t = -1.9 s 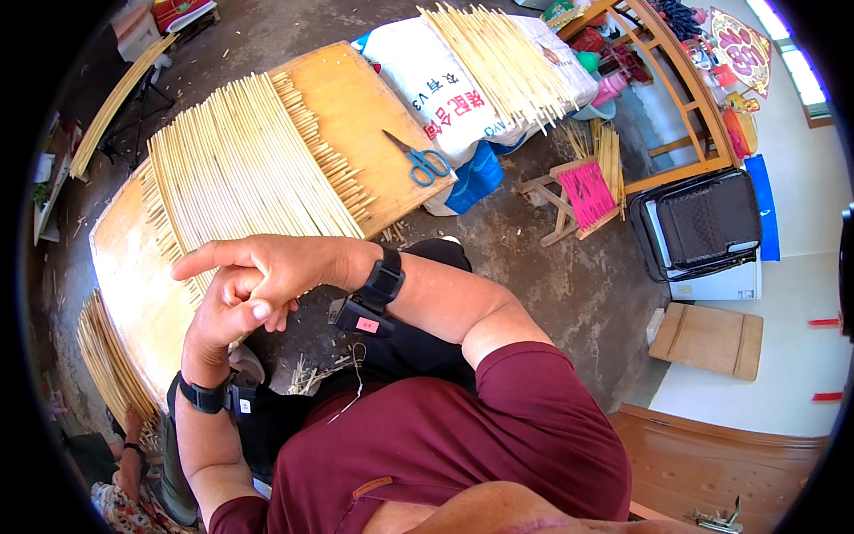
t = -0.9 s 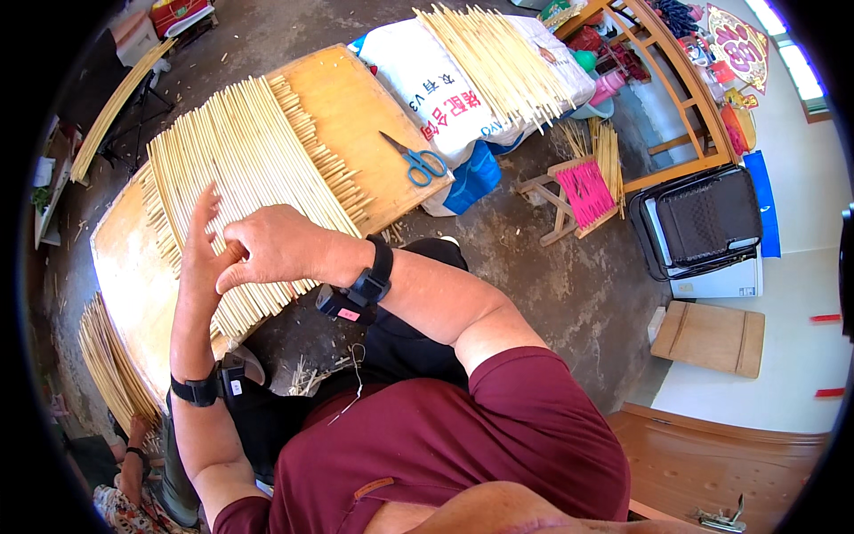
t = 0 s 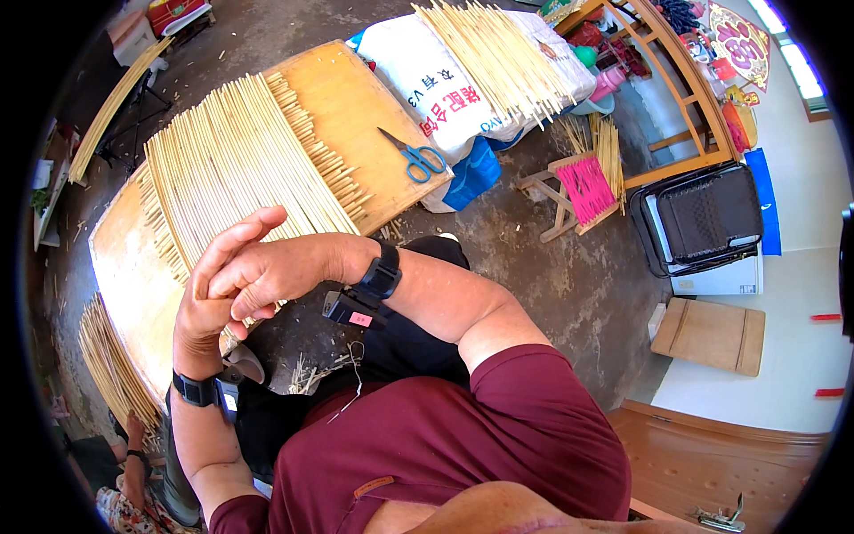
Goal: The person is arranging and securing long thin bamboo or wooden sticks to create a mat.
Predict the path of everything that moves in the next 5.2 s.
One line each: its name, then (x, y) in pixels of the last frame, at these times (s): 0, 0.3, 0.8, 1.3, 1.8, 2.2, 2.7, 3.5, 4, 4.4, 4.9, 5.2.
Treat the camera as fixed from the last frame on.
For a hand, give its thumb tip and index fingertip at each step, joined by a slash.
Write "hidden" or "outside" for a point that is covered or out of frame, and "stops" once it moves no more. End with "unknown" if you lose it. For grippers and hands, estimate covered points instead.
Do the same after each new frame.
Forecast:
left hand: (256, 303)/(257, 215) (168, 237)/(209, 181) (277, 293)/(265, 294) (266, 314)/(268, 315) (257, 330)/(277, 322) (259, 321)/(278, 317) (226, 256)/(246, 285) (259, 261)/(258, 228) (276, 299)/(274, 214) (272, 301)/(273, 210) (252, 241)/(250, 198) (244, 231)/(246, 209)
right hand: (232, 314)/(231, 326) (223, 243)/(205, 217) (237, 308)/(197, 265) (244, 322)/(190, 295) (257, 328)/(194, 301) (261, 317)/(196, 299) (238, 262)/(191, 255) (222, 292)/(241, 274) (240, 320)/(243, 309) (241, 308)/(237, 309) (236, 264)/(238, 257) (240, 236)/(253, 230)

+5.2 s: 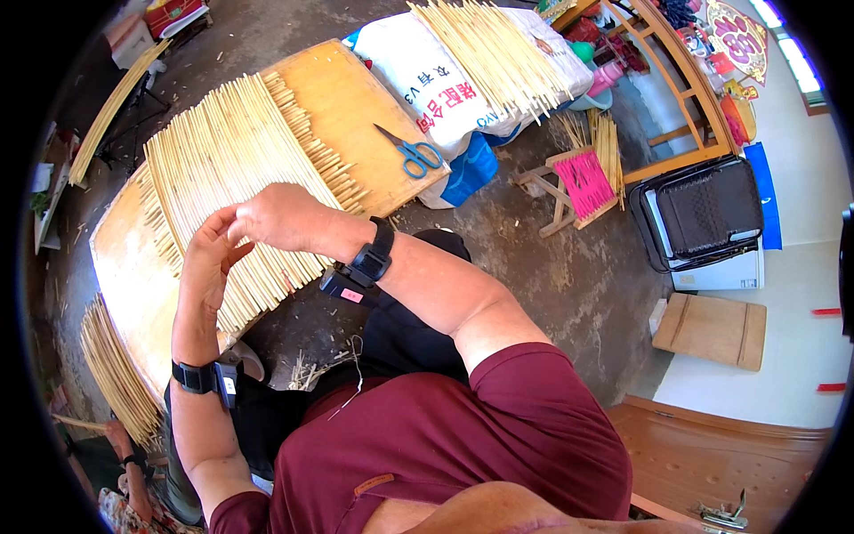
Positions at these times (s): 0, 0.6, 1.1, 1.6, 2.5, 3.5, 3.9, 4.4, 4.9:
left hand: (244, 225)/(246, 203) (215, 218)/(247, 217) (212, 215)/(243, 226) (206, 209)/(235, 203) (197, 227)/(220, 184) (219, 210)/(213, 181) (237, 214)/(201, 176) (216, 252)/(215, 174) (225, 225)/(220, 185)
right hand: (239, 230)/(253, 224) (224, 261)/(219, 244) (228, 249)/(248, 238) (223, 220)/(238, 215) (222, 265)/(226, 247) (235, 215)/(244, 207) (235, 192)/(254, 189) (219, 262)/(213, 250) (227, 249)/(238, 236)

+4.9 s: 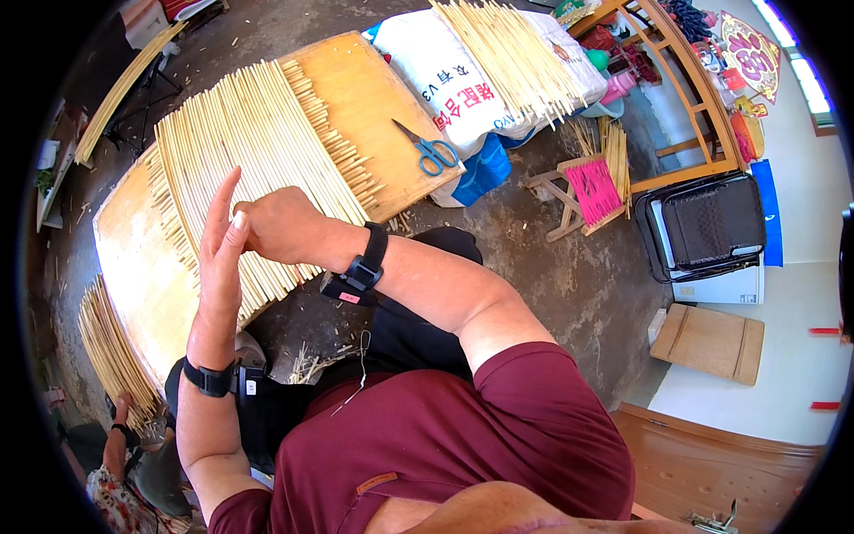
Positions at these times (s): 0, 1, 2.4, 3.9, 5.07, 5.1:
left hand: (241, 211)/(236, 170) (243, 201)/(235, 164) (263, 213)/(257, 171) (265, 223)/(260, 221) (245, 220)/(245, 210) (246, 220)/(246, 210)
right hand: (239, 236)/(250, 224) (251, 203)/(259, 199) (245, 235)/(246, 233) (221, 246)/(209, 223) (220, 253)/(201, 206) (221, 250)/(204, 205)

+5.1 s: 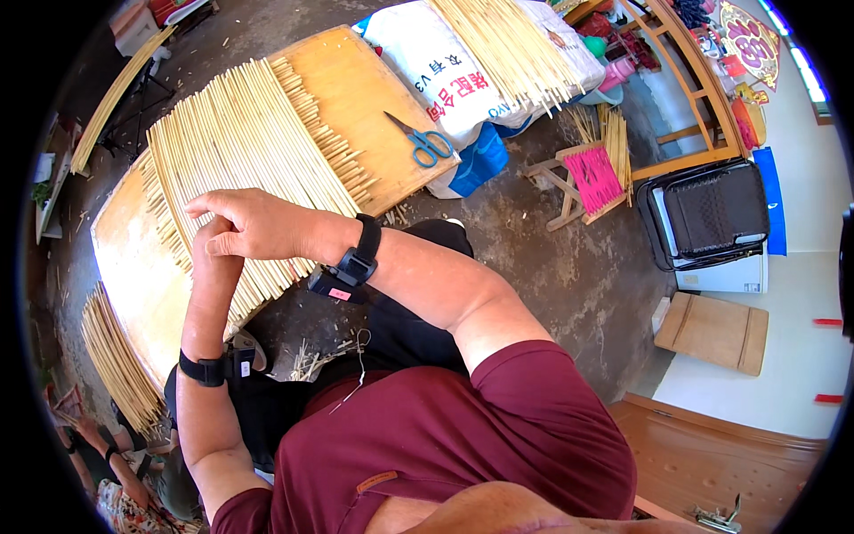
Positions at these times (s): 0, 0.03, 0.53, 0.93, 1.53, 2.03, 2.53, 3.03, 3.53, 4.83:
left hand: (238, 221)/(237, 210) (239, 220)/(238, 210) (241, 215)/(236, 205) (221, 186)/(214, 171) (223, 217)/(221, 196) (250, 260)/(258, 229) (208, 214)/(236, 213) (233, 220)/(247, 240) (217, 208)/(228, 201) (246, 244)/(238, 240)
right hand: (210, 256)/(191, 209) (211, 253)/(193, 208) (208, 229)/(202, 193) (197, 267)/(181, 199) (200, 263)/(178, 192) (258, 291)/(249, 289) (266, 291)/(266, 284) (259, 290)/(254, 288) (250, 222)/(278, 240) (241, 189)/(287, 218)

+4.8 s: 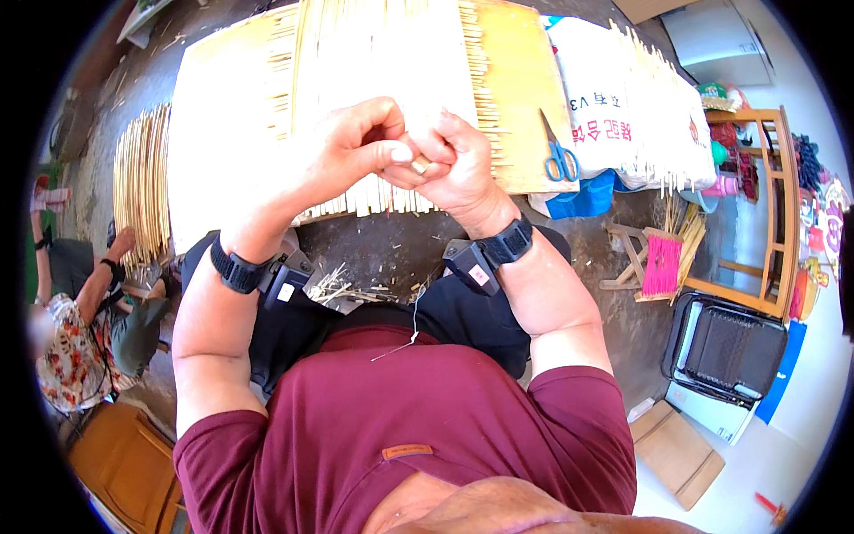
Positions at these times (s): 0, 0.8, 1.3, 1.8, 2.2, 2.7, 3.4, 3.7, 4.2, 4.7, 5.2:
left hand: (399, 152)/(390, 143) (416, 72)/(423, 85) (384, 58)/(389, 13) (402, 103)/(415, 50) (397, 81)/(430, 53) (367, 53)/(372, 80) (382, 68)/(379, 50) (385, 53)/(402, 67) (401, 77)/(391, 32) (357, 41)/(400, 33) (358, 59)/(368, 54)
right hand: (441, 99)/(458, 155) (394, 55)/(387, 105) (403, 23)/(332, 36) (417, 18)/(386, 56) (460, 17)/(378, 21) (374, 37)/(337, 77) (317, 92)/(340, 54) (318, 93)/(332, 91) (396, 26)/(380, 91) (386, 26)/(337, 4) (335, 64)/(348, 29)

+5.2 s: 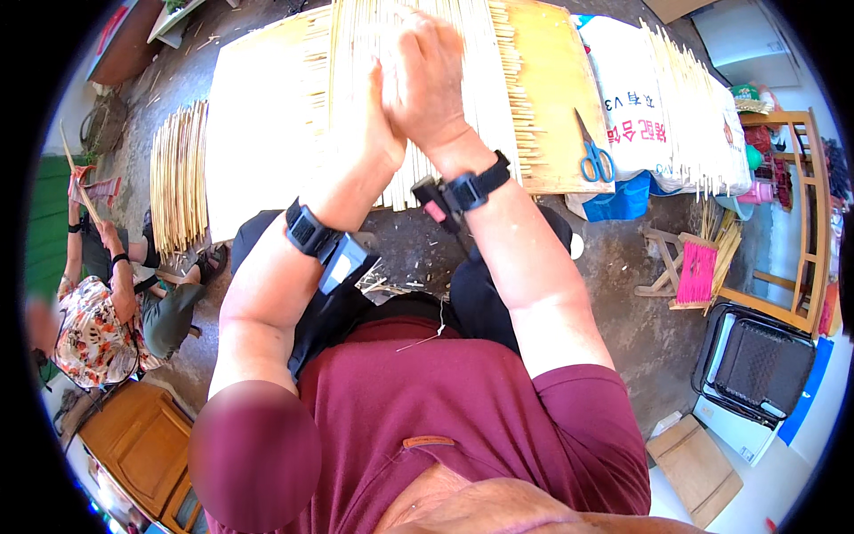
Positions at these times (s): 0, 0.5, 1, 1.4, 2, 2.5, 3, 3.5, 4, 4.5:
left hand: (390, 58)/(400, 54) (407, 43)/(413, 39) (368, 40)/(395, 56) (362, 25)/(413, 1) (463, 61)/(438, 16) (414, 100)/(434, 60) (413, 105)/(439, 68) (420, 130)/(440, 96) (428, 142)/(435, 129) (427, 138)/(420, 136)
right hand: (367, 63)/(378, 30) (378, 57)/(385, 43) (399, 40)/(393, 31) (454, 41)/(349, 51) (402, 58)/(364, 73) (333, 129)/(339, 98) (358, 109)/(347, 89) (326, 156)/(319, 138) (374, 158)/(362, 108) (398, 79)/(371, 92)

